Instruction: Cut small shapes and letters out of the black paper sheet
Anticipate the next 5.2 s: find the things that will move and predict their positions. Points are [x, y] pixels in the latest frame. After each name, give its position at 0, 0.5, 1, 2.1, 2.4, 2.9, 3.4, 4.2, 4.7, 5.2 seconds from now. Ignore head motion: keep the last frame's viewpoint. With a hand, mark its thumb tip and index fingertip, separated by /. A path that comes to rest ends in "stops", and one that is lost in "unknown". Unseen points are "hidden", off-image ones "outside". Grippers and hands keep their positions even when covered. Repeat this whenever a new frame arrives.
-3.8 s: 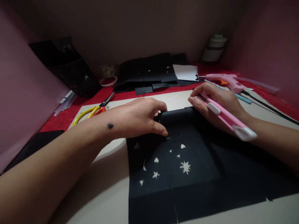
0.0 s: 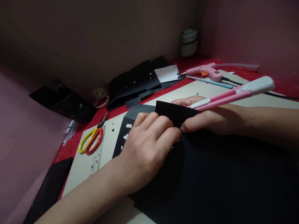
black paper sheet with cut-out shapes: [192, 168] [190, 168] [193, 160] [190, 152] [190, 152] [189, 151] [188, 150] [186, 140] [183, 134] [185, 134]
pink craft knife: [231, 96] [229, 98] [232, 93] [210, 94] [214, 94] [215, 94] [211, 94] [216, 85] [213, 82] [224, 109]
left hand: [176, 133]/[175, 137] [143, 110]/[144, 117] [133, 94]/[137, 120] [153, 118]/[155, 110] [153, 117]/[155, 109] [150, 111]/[152, 110] [148, 110]/[151, 108] [137, 99]/[143, 104] [142, 108]/[144, 108] [142, 109]/[144, 107]
right hand: [181, 132]/[179, 124] [177, 129]/[173, 120] [177, 121]/[171, 111] [178, 109]/[180, 100] [177, 109]/[180, 99] [176, 109]/[179, 100] [176, 109]/[180, 100] [178, 101]/[183, 95] [180, 88]/[181, 86] [183, 105]/[183, 100]

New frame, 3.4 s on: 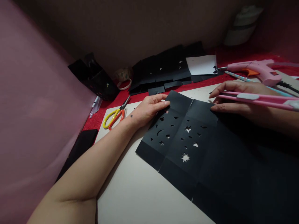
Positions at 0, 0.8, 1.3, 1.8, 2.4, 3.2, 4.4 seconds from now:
black paper sheet with cut-out shapes: [208, 152] [208, 142] [204, 135] [208, 136] [199, 135] [216, 143] [201, 144]
pink craft knife: [259, 100] [270, 91] [264, 85] [273, 122] [246, 160] [286, 148] [259, 164]
left hand: [174, 103]/[176, 101] [165, 88]/[168, 94] [166, 99]/[167, 98] [165, 99]/[166, 98] [162, 106]/[161, 104] [206, 164]/[203, 132] [176, 113]/[171, 103]
right hand: [205, 108]/[210, 98] [211, 99]/[216, 94] [216, 85]/[216, 82] [219, 105]/[217, 100] [212, 145]/[209, 132] [230, 120]/[227, 116] [224, 136]/[216, 134]

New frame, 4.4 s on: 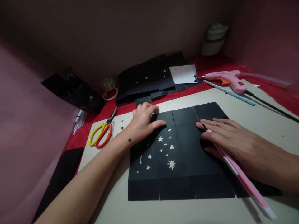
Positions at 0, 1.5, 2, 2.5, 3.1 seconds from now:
pink craft knife: [236, 169] [232, 169] [232, 169] [235, 171] [249, 160]
left hand: [165, 122]/[159, 112] [161, 120]/[157, 120] [159, 118]/[159, 117] [164, 120]/[169, 118] [168, 123]/[170, 119]
right hand: [207, 144]/[200, 142] [206, 147]/[199, 144] [210, 147]/[200, 145] [205, 148]/[199, 144] [216, 142]/[209, 134]

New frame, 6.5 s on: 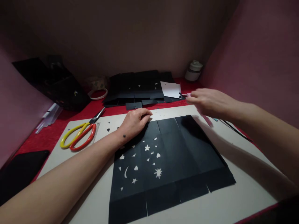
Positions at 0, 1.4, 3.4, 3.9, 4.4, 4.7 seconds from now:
light blue pencil: [215, 119] [199, 108] [213, 122] [215, 142] [204, 157] [198, 164]
left hand: [154, 115]/[151, 114] [159, 142]/[150, 126] [157, 130]/[157, 119] [169, 146]/[170, 127] [152, 117]/[156, 118] [148, 113]/[153, 113]

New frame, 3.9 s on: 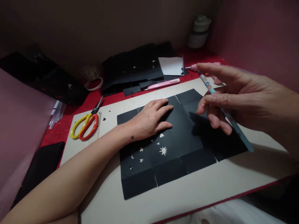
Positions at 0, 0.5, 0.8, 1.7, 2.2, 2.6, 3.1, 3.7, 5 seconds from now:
black paper sheet with cut-out shapes: [177, 137] [177, 138] [172, 138] [173, 136] [173, 135] [187, 141] [188, 141] [176, 137] [173, 147]
light blue pencil: [224, 112] [209, 133] [203, 141] [202, 144] [216, 156] [247, 174] [236, 193] [212, 181] [224, 85]
left hand: [173, 126]/[173, 107] [151, 99]/[157, 99] [147, 95]/[153, 94] [148, 98]/[152, 97] [145, 97]/[152, 96] [143, 90]/[149, 88] [153, 93]/[149, 91] [162, 103]/[160, 95] [171, 139]/[174, 99]

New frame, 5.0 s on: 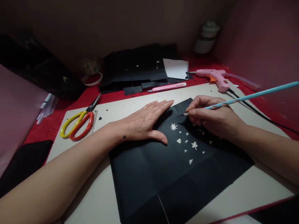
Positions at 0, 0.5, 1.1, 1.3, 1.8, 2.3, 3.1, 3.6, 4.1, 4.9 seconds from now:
light blue pencil: [243, 98] [229, 102] [235, 97] [235, 98] [230, 115] [225, 118] [222, 117] [223, 117] [224, 108] [228, 102]
left hand: [171, 147]/[177, 103] [165, 114]/[169, 113] [181, 146]/[176, 119] [180, 150]/[178, 119] [180, 152]/[177, 118] [182, 150]/[177, 118] [183, 150]/[179, 118] [182, 149]/[178, 118] stops
right hand: [185, 113]/[191, 114] [186, 110]/[190, 113] [190, 106]/[196, 108] [192, 107]/[197, 106] [190, 118]/[197, 123] [191, 119]/[197, 124] [190, 118]/[198, 123] [189, 118]/[197, 124] [189, 117]/[199, 120] [189, 114]/[199, 116]

